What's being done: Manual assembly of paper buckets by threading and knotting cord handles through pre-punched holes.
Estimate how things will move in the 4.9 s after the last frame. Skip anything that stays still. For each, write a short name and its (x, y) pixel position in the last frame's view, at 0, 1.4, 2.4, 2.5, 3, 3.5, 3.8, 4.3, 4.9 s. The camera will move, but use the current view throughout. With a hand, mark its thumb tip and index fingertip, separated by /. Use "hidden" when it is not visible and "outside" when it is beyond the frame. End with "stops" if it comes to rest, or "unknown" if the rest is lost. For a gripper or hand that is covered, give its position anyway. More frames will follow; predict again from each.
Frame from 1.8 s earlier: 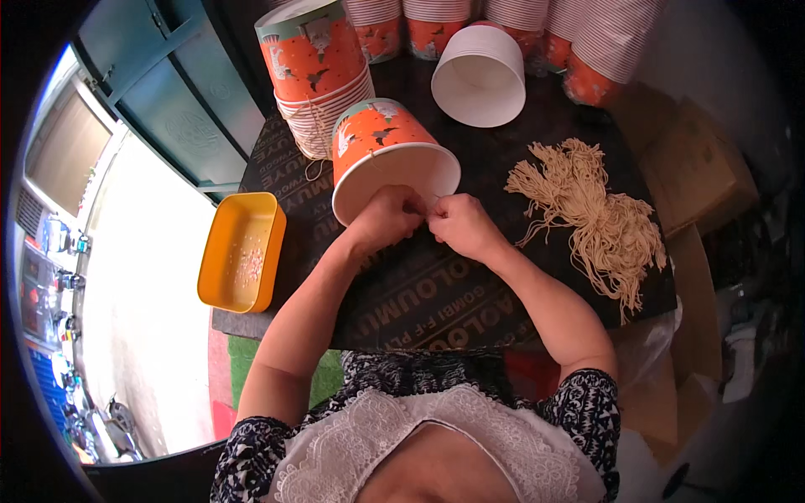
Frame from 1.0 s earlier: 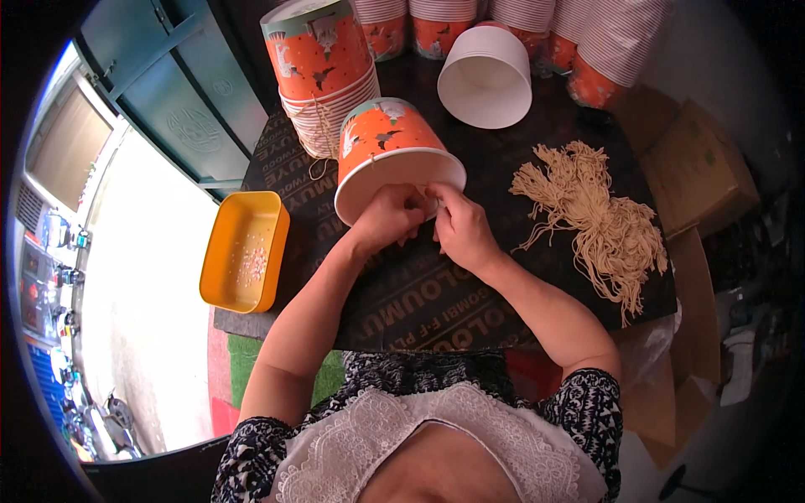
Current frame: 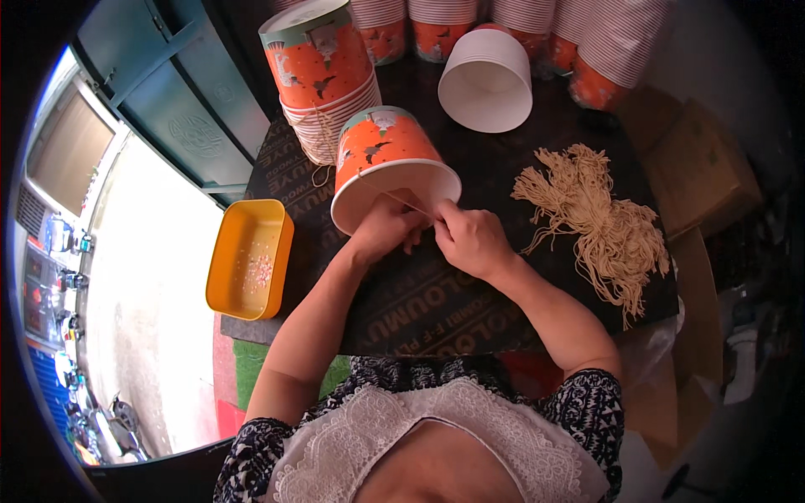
beige cord handle: (409, 205) (392, 185) (413, 185) (411, 185) (409, 186) (408, 187) (408, 187) (416, 196) (427, 191)
left hand: (427, 215)/(427, 219) (430, 197)/(432, 191) (434, 203)/(432, 209) (433, 204)/(432, 211) (425, 205)/(427, 212) (424, 203)/(427, 210) (421, 200)/(429, 203) (414, 200)/(421, 208) (418, 212)/(414, 210)
right hand: (440, 222)/(442, 212) (365, 233)/(384, 182) (442, 210)/(439, 198) (440, 210)/(439, 200) (436, 209)/(435, 201) stops

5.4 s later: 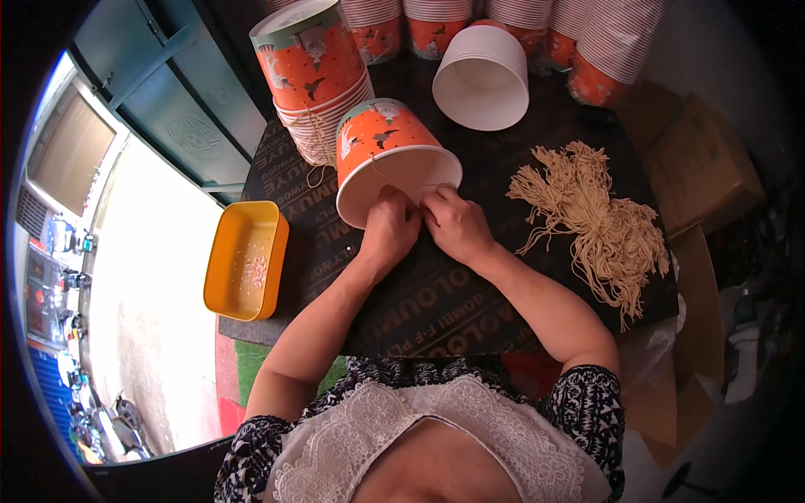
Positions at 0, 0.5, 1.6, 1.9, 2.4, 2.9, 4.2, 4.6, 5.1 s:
orange printed paper bucket: (395, 156) (394, 156) (400, 151) (402, 149) (405, 151) (405, 151) (357, 241) (386, 260) (386, 228)
beige cord handle: (425, 187) (423, 188) (428, 183) (431, 181) (429, 186) (430, 184) (384, 258) (425, 263) (356, 223)
left hand: (413, 215)/(411, 211) (412, 213)/(411, 208) (416, 217)/(415, 211) (413, 217)/(410, 215) (409, 222)/(412, 220) (417, 229)/(421, 225) (368, 170)/(379, 160) (404, 175)/(412, 161) (349, 288)/(366, 281)
right hand: (428, 209)/(429, 206) (431, 210)/(428, 207) (429, 207)/(430, 203) (431, 205)/(435, 197) (440, 206)/(442, 197) (442, 203)/(443, 197) (464, 302)/(444, 303) (475, 310)/(456, 299) outside

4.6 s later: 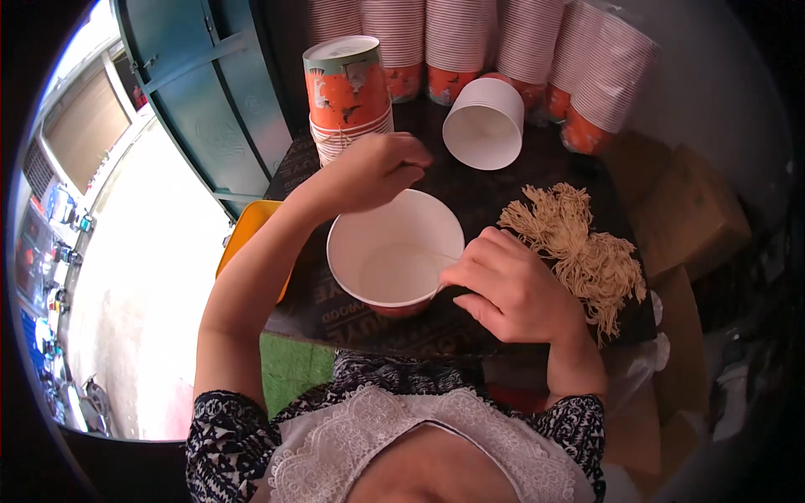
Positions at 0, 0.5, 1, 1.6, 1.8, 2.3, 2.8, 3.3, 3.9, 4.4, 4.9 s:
orange printed paper bucket: (395, 251) (396, 232) (409, 213) (408, 210) (408, 207) (407, 204) (409, 205) (412, 212) (417, 224) stops
beige cord handle: (428, 254) (371, 225) (398, 204) (399, 192) (402, 190) (401, 186) (404, 186) (412, 199) (415, 222) (420, 225) (413, 239)
left hand: (416, 188)/(423, 179) (358, 280)/(373, 274) (381, 257)/(391, 243) (414, 253)/(417, 246) (416, 249)/(417, 244) (414, 245)/(416, 238) (412, 244)/(414, 239) (405, 248)/(407, 249) (400, 267)/(401, 271) (388, 269)/(390, 273) (338, 200)/(333, 216)
right hand: (466, 299)/(452, 282) outside outside (452, 232)/(444, 221) (447, 231)/(438, 223) (441, 239)/(432, 231) (430, 243)/(428, 236) (442, 170)/(435, 162) (428, 165)/(430, 166) (438, 165)/(439, 169) (418, 193)/(410, 190)

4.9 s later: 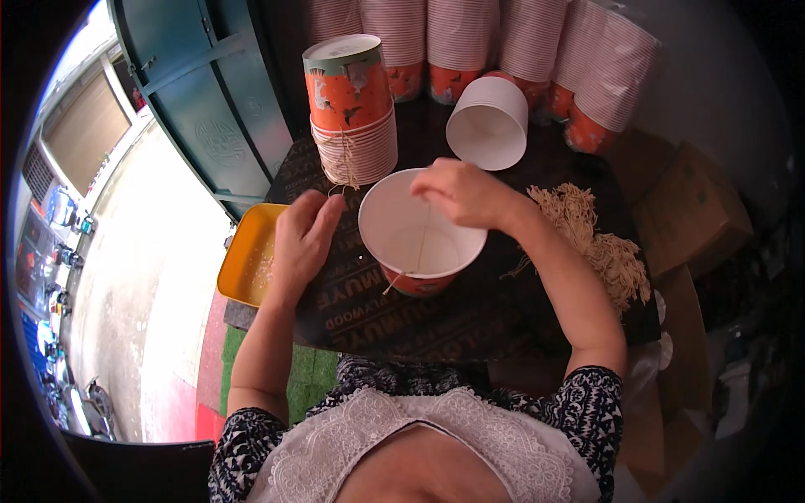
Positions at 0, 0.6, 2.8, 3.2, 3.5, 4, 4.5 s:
orange printed paper bucket: (423, 231) (406, 216) (308, 92) (241, 81) (256, 69) (288, 48) (318, 31)
beige cord handle: (423, 241) (404, 234) (337, 176) (277, 137) (286, 110) hidden hidden
left hand: (348, 203)/(342, 218) (361, 186)/(348, 195) (251, 84)/(227, 86) (205, 73)/(186, 83) (217, 61)/(213, 73) (247, 40)/(245, 54) (292, 7)/(275, 16)
right hand: (428, 195)/(419, 192) (431, 209)/(433, 219) (345, 166)/(347, 169) (401, 184)/(381, 184) (496, 216)/(478, 224) (504, 225)/(488, 235) (495, 230)/(482, 242)

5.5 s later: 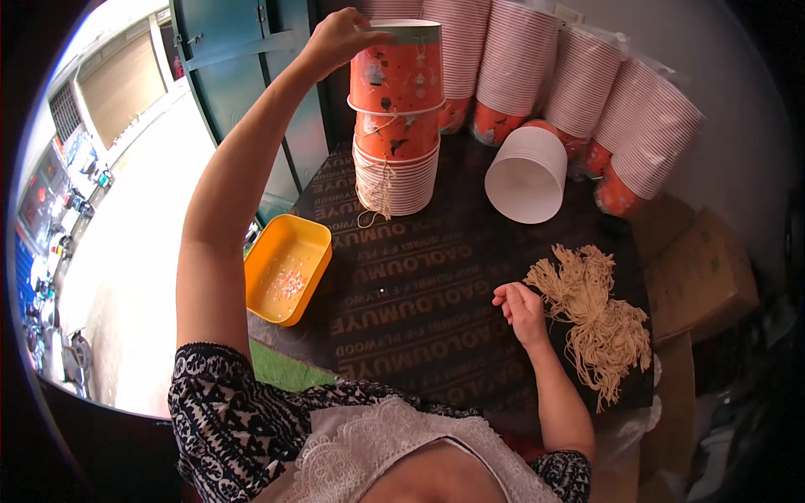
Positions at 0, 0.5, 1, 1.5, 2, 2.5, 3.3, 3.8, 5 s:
orange printed paper bucket: (398, 69) (395, 85) (395, 95) (396, 99) (396, 103) (397, 104) (397, 108) (395, 107) (391, 103)
beige cord handle: (381, 124) (380, 142) (378, 151) (380, 155) (380, 159) (380, 162) (380, 164) hidden hidden
left hand: (387, 40)/(363, 30) (388, 59)/(363, 46) (385, 71)/(363, 57) (386, 78)/(363, 65) (386, 81)/(365, 68) (386, 84)/(365, 69) (385, 92)/(364, 73) (390, 96)/(363, 76) (484, 174)/(479, 173)
right hand: (508, 286)/(495, 294) (509, 287)/(496, 295) (510, 286)/(497, 296) (511, 286)/(498, 296) (512, 287)/(498, 296) (512, 288)/(498, 296) (510, 288)/(497, 297) (511, 286)/(498, 294) (555, 203)/(561, 206)

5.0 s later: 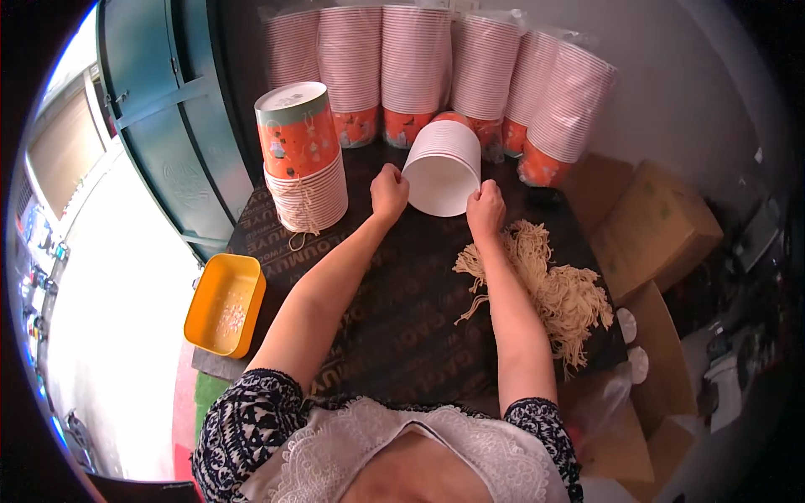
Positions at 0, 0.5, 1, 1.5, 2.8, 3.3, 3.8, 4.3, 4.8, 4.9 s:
orange printed paper bucket: (440, 184) (430, 204) (402, 218) (357, 217) (349, 223) (353, 222) (365, 225) (406, 230) (451, 236) (456, 237)
beige cord handle: (474, 306) (474, 306) (474, 306) (474, 306) (462, 317) (463, 320) (468, 309) (450, 341) (470, 322) (465, 323)
left hand: (402, 177)/(397, 177) (382, 196)/(375, 191) (384, 264)/(385, 231) (376, 270)/(380, 259) (382, 270)/(384, 249) (387, 271)/(388, 250) (403, 280)/(401, 255) (422, 293)/(416, 283) (429, 295)/(428, 289) (427, 295)/(428, 286)
right hand: (477, 190)/(483, 191) (465, 216)/(467, 220) (434, 242)/(427, 252) (465, 242)/(464, 242) (467, 323)/(467, 316) (375, 360)/(378, 358) (389, 323)/(383, 313) (435, 293)/(433, 277) (485, 287)/(485, 275) (507, 279)/(518, 260)

